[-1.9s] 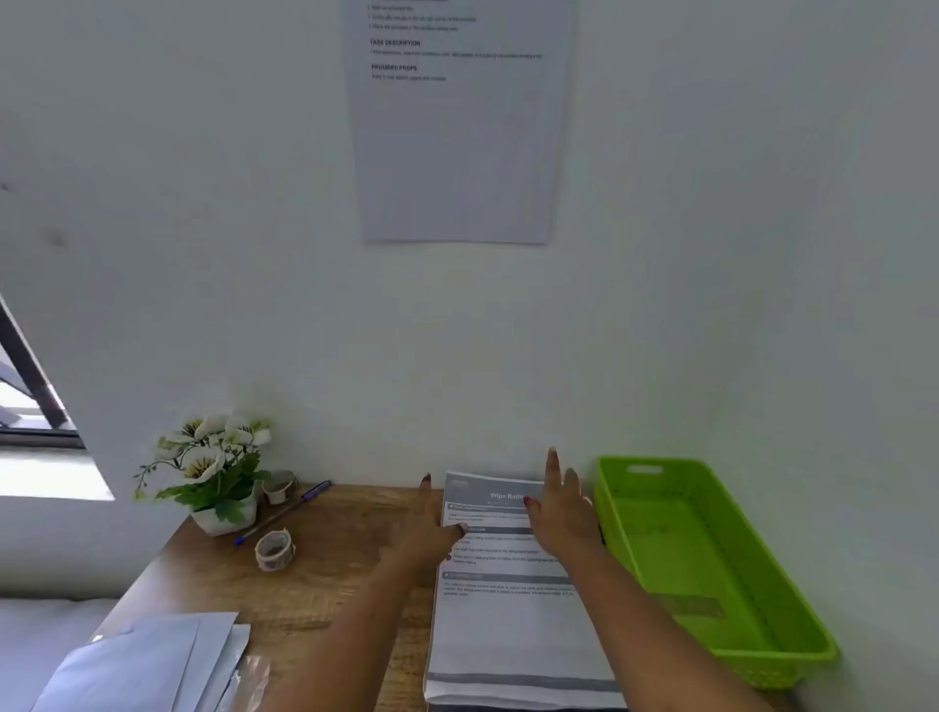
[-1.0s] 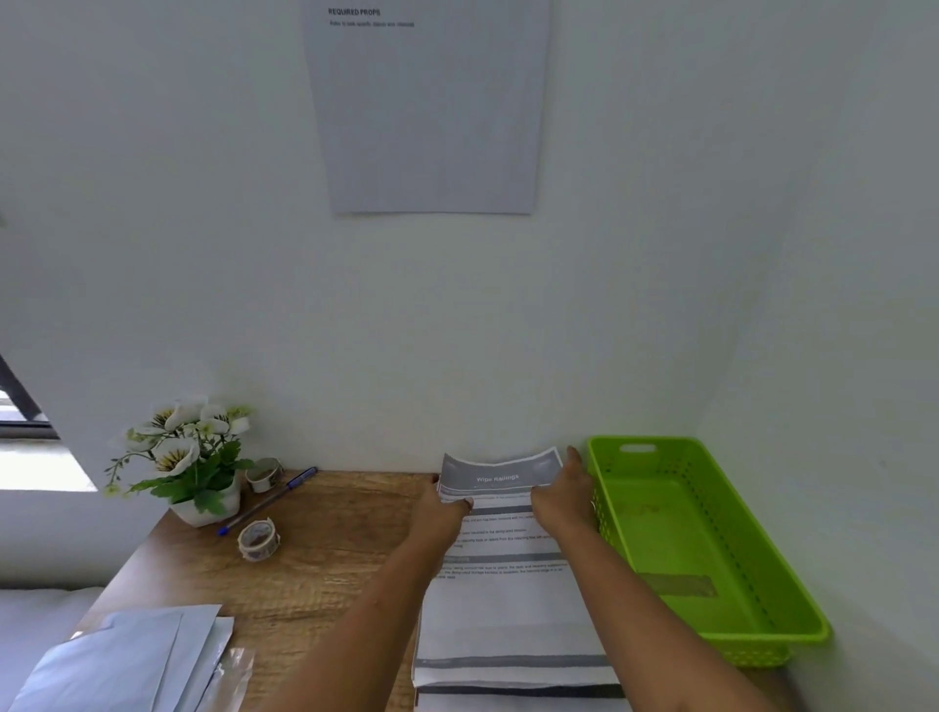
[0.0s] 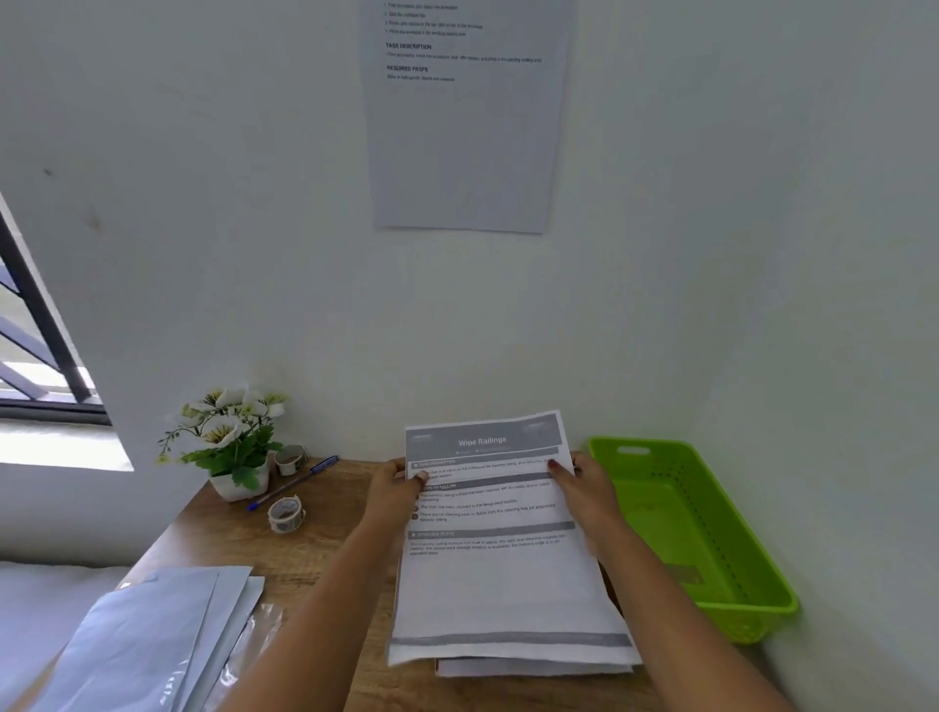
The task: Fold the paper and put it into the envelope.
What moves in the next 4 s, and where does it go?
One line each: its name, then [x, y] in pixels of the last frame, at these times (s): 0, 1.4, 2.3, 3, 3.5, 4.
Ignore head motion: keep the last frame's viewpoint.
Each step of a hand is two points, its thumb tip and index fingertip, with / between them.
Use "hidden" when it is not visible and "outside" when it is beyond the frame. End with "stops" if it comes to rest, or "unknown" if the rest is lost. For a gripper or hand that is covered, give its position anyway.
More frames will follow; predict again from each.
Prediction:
printed paper sheet: [499, 536] [451, 658] outside [469, 707] [457, 696] [450, 678]
left hand: [424, 475]/[420, 472] [402, 567]/[407, 560] [441, 609]/[446, 584] [417, 600]/[423, 591] [424, 609]/[435, 605] [355, 586]/[364, 588]
right hand: [551, 465]/[548, 463] [499, 577]/[508, 550] [460, 608]/[454, 597] [520, 600]/[511, 594] [505, 598]/[497, 587] [514, 602]/[510, 594]

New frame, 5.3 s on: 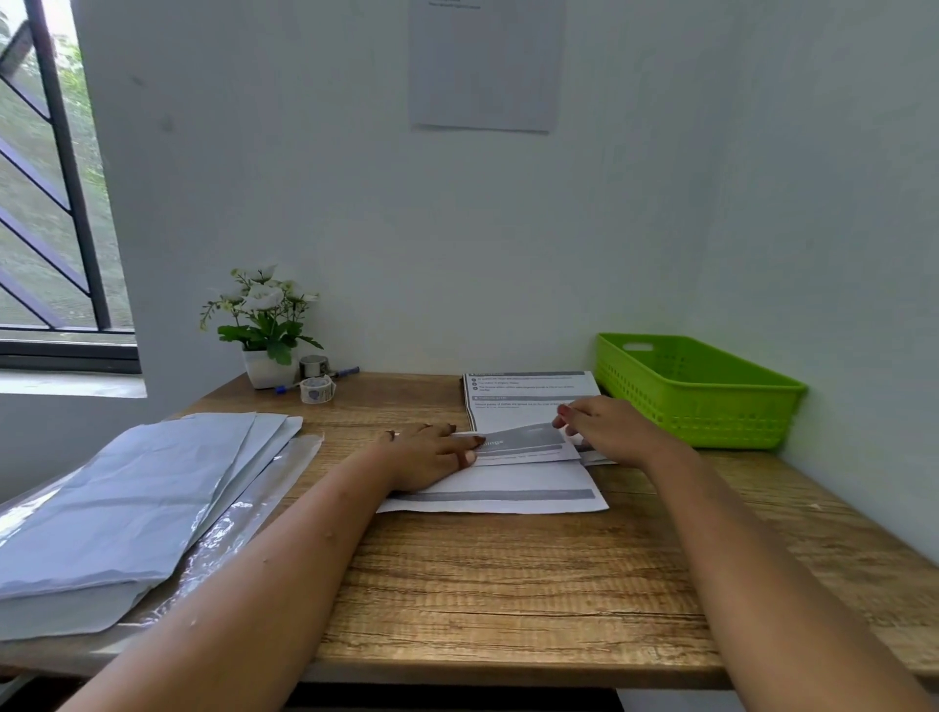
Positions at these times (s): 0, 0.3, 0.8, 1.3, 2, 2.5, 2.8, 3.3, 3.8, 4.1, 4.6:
printed paper sheet: [502, 473] [501, 471] [500, 454] [514, 439] [481, 446] [444, 470] stops
white envelope: [120, 499] [120, 499] [120, 499] [120, 499] [120, 499] [120, 499] [120, 499] [200, 485] [205, 489] [207, 487] [198, 465]
left hand: [474, 450]/[478, 432] [480, 457]/[472, 420] [479, 450]/[463, 376] [501, 424]/[473, 407] [441, 412]/[445, 427] [415, 403]/[432, 405] [312, 408]/[284, 389] [236, 456]/[172, 424] [186, 456]/[163, 428] [165, 453]/[149, 435] [163, 447]/[147, 431]
right hand: [557, 408]/[552, 429] [537, 462]/[543, 425] [558, 449]/[542, 423] [585, 436]/[562, 431] [550, 427]/[532, 423] [529, 405]/[517, 402] [370, 397]/[353, 397] [230, 452]/[256, 436] [187, 474]/[229, 463] [192, 484]/[190, 461] [198, 471]/[216, 432]

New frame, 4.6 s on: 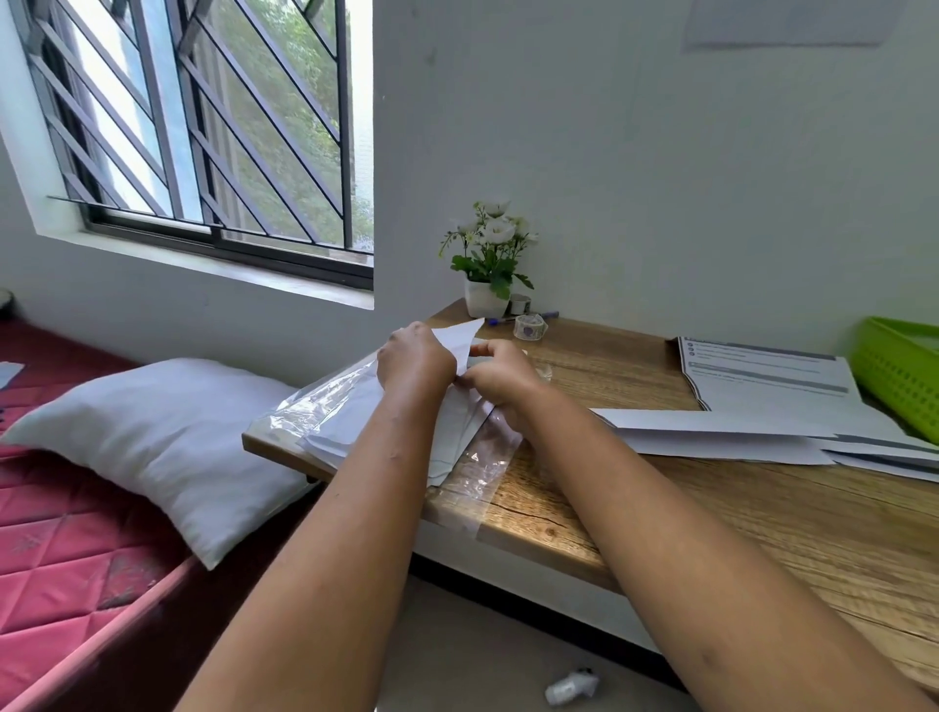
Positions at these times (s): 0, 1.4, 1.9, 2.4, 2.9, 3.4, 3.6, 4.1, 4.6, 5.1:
white envelope: [440, 374] [500, 334] [714, 346] [672, 366] [688, 367] [695, 344] [691, 354] [680, 368] [682, 329] [666, 350]
left hand: [429, 354]/[413, 338] [458, 290]/[456, 269] [680, 362]/[702, 335] [674, 382]/[663, 353] [697, 390]/[695, 367] [682, 350]/[683, 375] [680, 365]/[686, 365] [672, 392]/[687, 355] [634, 337]/[666, 328] [650, 353]/[646, 346]
right hand: [455, 380]/[464, 350] [555, 306]/[543, 309] [753, 330]/[736, 338] [687, 368]/[678, 357] [708, 362]/[694, 356] [718, 335]/[701, 356] [719, 333]/[697, 352] [700, 364]/[686, 360] [697, 373]/[663, 358] [647, 428]/[645, 411]

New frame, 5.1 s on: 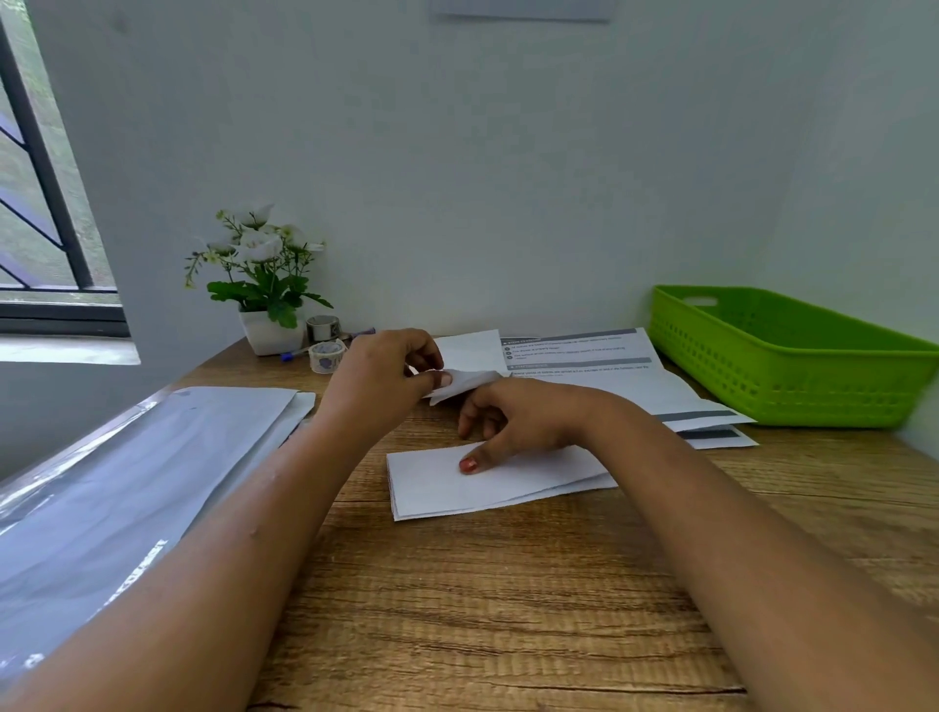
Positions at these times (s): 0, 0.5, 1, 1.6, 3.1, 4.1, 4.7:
printed paper sheet: [499, 479] [536, 453] [558, 412] [543, 421] [480, 377] hidden hidden
white envelope: [467, 363] [457, 362] [454, 367] [391, 368] [420, 357] [451, 372] [449, 380]
left hand: [449, 370]/[443, 363] [437, 368]/[435, 367] [450, 376]/[445, 377] [472, 374]/[469, 379] [458, 357]/[458, 361] [481, 372]/[485, 377] [496, 429]/[492, 421]
right hand: [455, 466]/[457, 440] [477, 416]/[492, 411] [519, 382]/[502, 390] [509, 351]/[516, 346] [491, 389]/[495, 378] [504, 382]/[494, 364] [522, 438]/[502, 415]

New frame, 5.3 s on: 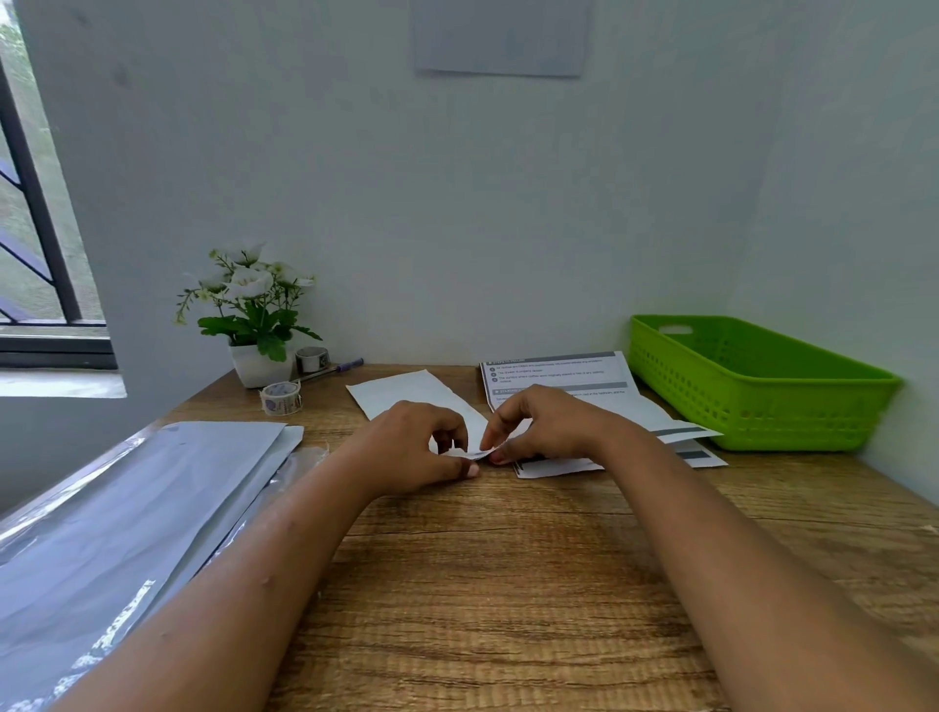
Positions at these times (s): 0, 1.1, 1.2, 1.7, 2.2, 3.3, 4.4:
white envelope: [425, 407] [396, 404] [396, 405] [404, 413] [413, 418] [416, 419] [405, 415]
left hand: [482, 464]/[470, 446] [449, 414]/[447, 421] [447, 416]/[448, 422] [440, 422]/[450, 421] [469, 444]/[459, 457] [444, 474]/[458, 464] [423, 469]/[451, 466]
right hand: [488, 457]/[478, 446] [456, 445]/[442, 442] [454, 460]/[441, 454] [451, 482]/[452, 469] [487, 470]/[479, 448] [500, 448]/[502, 425] [441, 472]/[454, 444]

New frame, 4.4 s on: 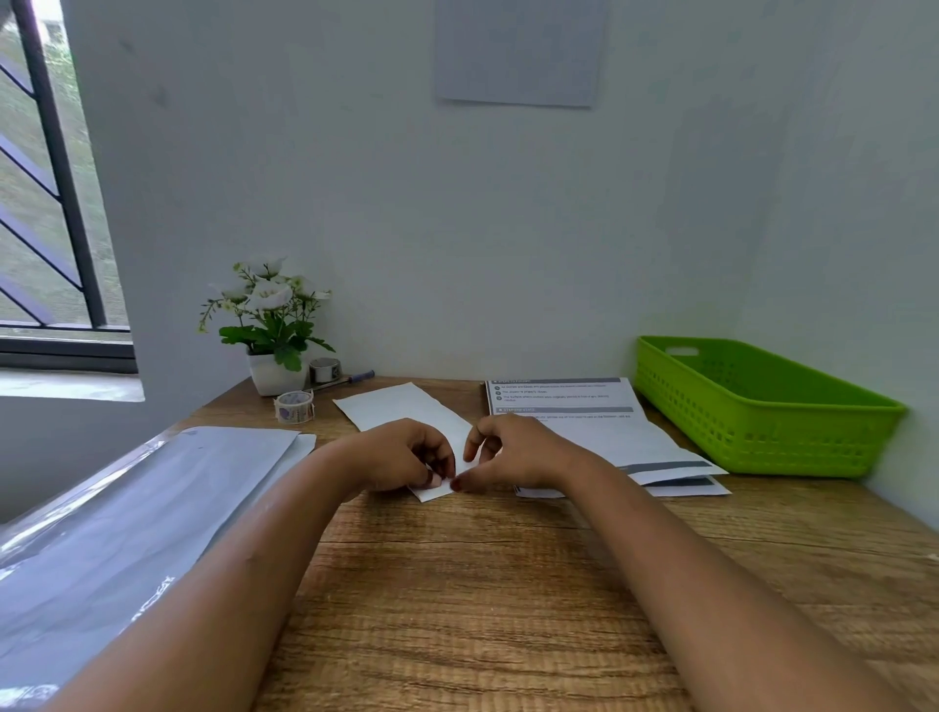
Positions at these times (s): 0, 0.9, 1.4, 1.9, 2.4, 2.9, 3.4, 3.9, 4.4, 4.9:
white envelope: [415, 427] [426, 435] [439, 403] [463, 365] [448, 358] [464, 417] [485, 457] [485, 473] [500, 477] [486, 477]
left hand: [431, 481]/[458, 479] [442, 473]/[432, 423] [461, 437]/[449, 400] [439, 390]/[463, 332] [375, 332]/[394, 331] [409, 410]/[394, 395] [394, 425]/[381, 417] [383, 446]/[377, 403] [446, 457]/[443, 427] [455, 460]/[440, 428]
right hand: [448, 484]/[461, 457] [457, 473]/[496, 449] [461, 443]/[468, 423] [464, 358]/[453, 368] [564, 343]/[563, 356] [530, 412]/[560, 392] [598, 413]/[602, 417] [558, 444]/[569, 431] [447, 460]/[453, 431] [457, 460]/[480, 430]

